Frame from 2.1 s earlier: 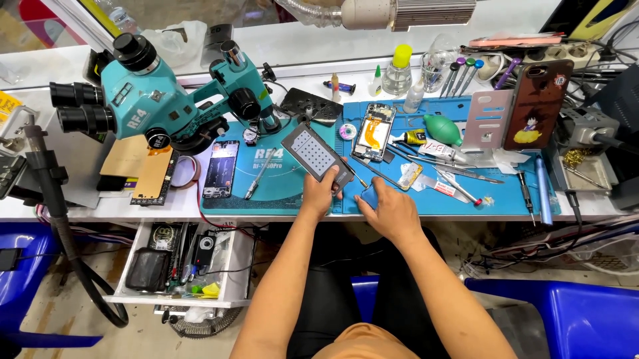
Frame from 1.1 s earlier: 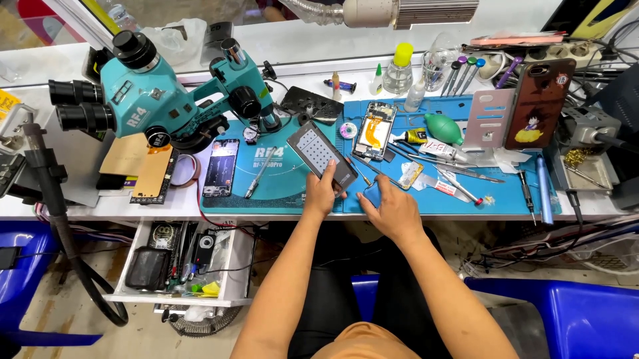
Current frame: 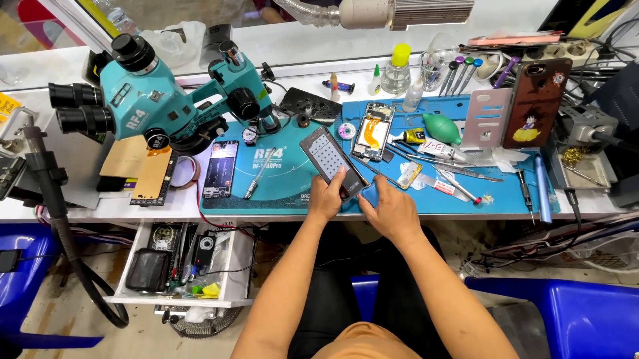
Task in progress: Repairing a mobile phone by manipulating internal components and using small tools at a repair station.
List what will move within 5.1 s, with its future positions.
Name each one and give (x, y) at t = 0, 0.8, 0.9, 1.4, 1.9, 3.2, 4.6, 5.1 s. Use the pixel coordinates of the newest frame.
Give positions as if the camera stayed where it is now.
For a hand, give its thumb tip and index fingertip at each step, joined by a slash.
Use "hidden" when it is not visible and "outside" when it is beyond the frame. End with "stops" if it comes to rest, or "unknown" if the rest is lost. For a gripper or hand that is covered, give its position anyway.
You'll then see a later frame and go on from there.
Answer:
blue rotary tool with metal tip: (370, 195) (371, 196) (371, 196) (371, 195) (371, 194) (381, 186) (382, 195) (384, 196)
left hand: (346, 164)/(347, 194) (346, 165)/(347, 196) (346, 165)/(347, 196) (345, 162)/(347, 195) (346, 164)/(347, 195) (333, 165)/(341, 190) (325, 163)/(328, 171) (328, 166)/(330, 182)
right hand: (357, 197)/(375, 180) (357, 198)/(376, 181) (357, 197)/(376, 181) (357, 197)/(376, 181) (357, 197)/(376, 181) (365, 184)/(385, 176) (362, 199)/(376, 183) (368, 201)/(379, 186)

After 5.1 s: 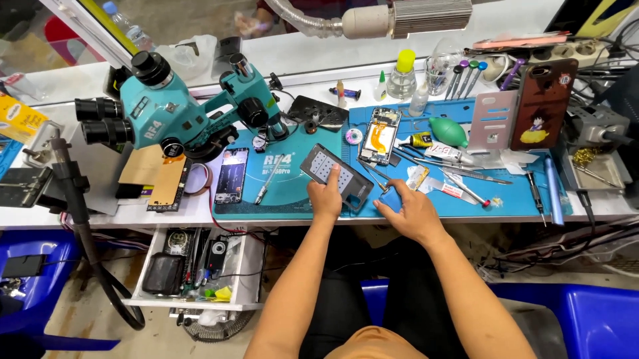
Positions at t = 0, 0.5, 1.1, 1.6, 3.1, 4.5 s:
blue rotary tool with metal tip: (391, 199) (384, 202) (396, 191) (323, 273) (404, 354) (376, 201)
left hand: (336, 171)/(338, 186) (336, 170)/(339, 180) (334, 171)/(337, 178) (334, 168)/(329, 196) (340, 168)/(341, 184) (338, 164)/(341, 197)
right hand: (376, 205)/(387, 190) (371, 210)/(382, 192) (380, 194)/(392, 183) (317, 285)/(310, 264) outside/(344, 332) (362, 203)/(377, 191)

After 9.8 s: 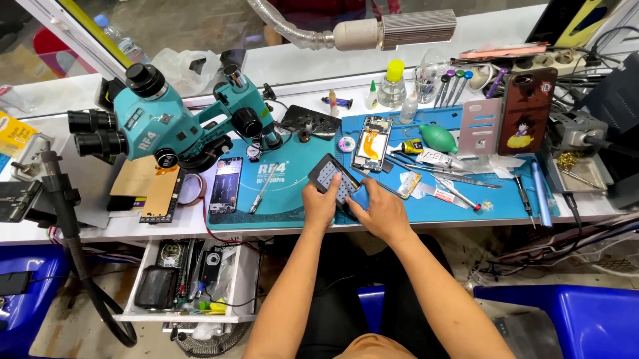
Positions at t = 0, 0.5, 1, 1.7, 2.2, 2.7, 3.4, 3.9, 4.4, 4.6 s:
dark phone back cover with dotted label: (336, 185) (337, 190) (340, 193) stops
left hand: (339, 175)/(333, 175) (318, 169)/(327, 190) (324, 169)/(332, 191) (323, 169)/(330, 194) (324, 169)/(333, 194) (328, 172)/(336, 196) stops

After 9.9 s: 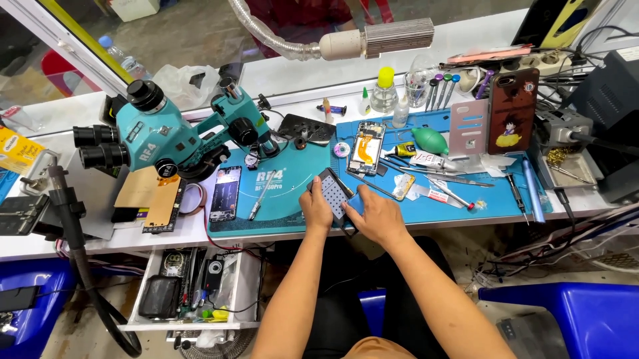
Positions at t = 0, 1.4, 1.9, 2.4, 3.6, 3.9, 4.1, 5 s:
dark phone back cover with dotted label: (334, 199) (346, 214) (346, 212) (332, 190) (331, 170) (322, 184) (327, 190) (331, 191)
blue rotary tool with metal tip: (355, 204) (372, 210) (372, 208) (392, 201) (382, 205) (380, 209) (380, 209) (366, 211)
left hand: (316, 178)/(327, 201) (337, 181)/(332, 208) (337, 181)/(334, 209) (292, 180)/(312, 174) (343, 191)/(327, 184) (338, 184)/(331, 178) (336, 180)/(342, 181) (328, 176)/(332, 206)
right hand: (344, 206)/(358, 193) (358, 213)/(374, 197) (358, 209)/(376, 197) (373, 198)/(391, 192) (375, 179)/(371, 177) (366, 202)/(370, 198) (365, 200)/(369, 198) (353, 210)/(369, 200)

